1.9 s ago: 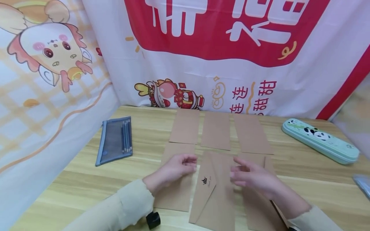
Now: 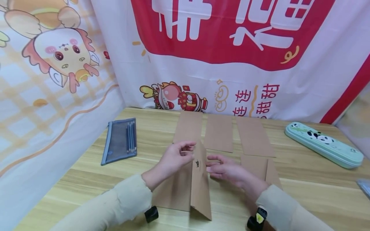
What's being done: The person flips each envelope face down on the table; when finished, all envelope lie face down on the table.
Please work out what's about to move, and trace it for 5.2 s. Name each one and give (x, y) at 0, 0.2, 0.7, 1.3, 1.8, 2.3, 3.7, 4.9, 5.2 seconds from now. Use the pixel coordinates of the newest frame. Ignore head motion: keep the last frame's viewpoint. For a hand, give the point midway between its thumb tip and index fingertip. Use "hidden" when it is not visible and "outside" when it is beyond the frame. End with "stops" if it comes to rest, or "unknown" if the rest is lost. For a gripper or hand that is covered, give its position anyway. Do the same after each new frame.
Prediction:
brown paper envelope: (200, 178) (205, 179) (213, 175) (212, 175) (213, 174) (214, 163) (221, 173) (216, 184) (218, 186)
left hand: (192, 150) (200, 147) (213, 147) (211, 147) (210, 148) (203, 143) (199, 162) (196, 173) (198, 165)
right hand: (205, 163) (205, 162) (212, 160) (208, 161) (208, 162) (223, 154) (234, 170) (228, 183) (234, 174)

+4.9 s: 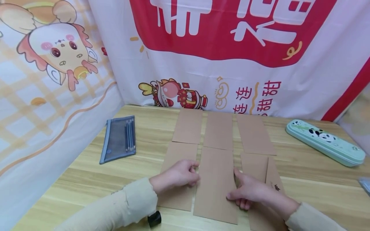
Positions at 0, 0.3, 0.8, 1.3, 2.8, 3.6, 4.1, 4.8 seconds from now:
brown paper envelope: (264, 189) (264, 189) (264, 189) (264, 189) (258, 183) (260, 181) (265, 181) (262, 179)
left hand: (196, 172) (198, 163) (221, 160) (237, 162) (242, 151) (258, 149) (262, 150) (256, 151)
right hand: (228, 182) (234, 173) (271, 163) (283, 167) (259, 165) (257, 163) (262, 156) (257, 160)

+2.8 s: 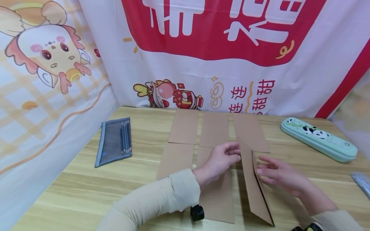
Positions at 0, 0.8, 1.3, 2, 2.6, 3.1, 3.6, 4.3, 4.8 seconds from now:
brown paper envelope: (254, 182) (255, 180) (260, 179) (257, 178) (265, 172) (266, 159) (268, 167) (271, 186) (266, 189)
left hand: (238, 150) (253, 148) (257, 148) (252, 150) (253, 151) (240, 149) (240, 152) (242, 168) (241, 171)
right hand: (255, 163) (252, 162) (257, 155) (252, 159) (269, 153) (284, 149) (283, 156) (280, 171) (278, 176)

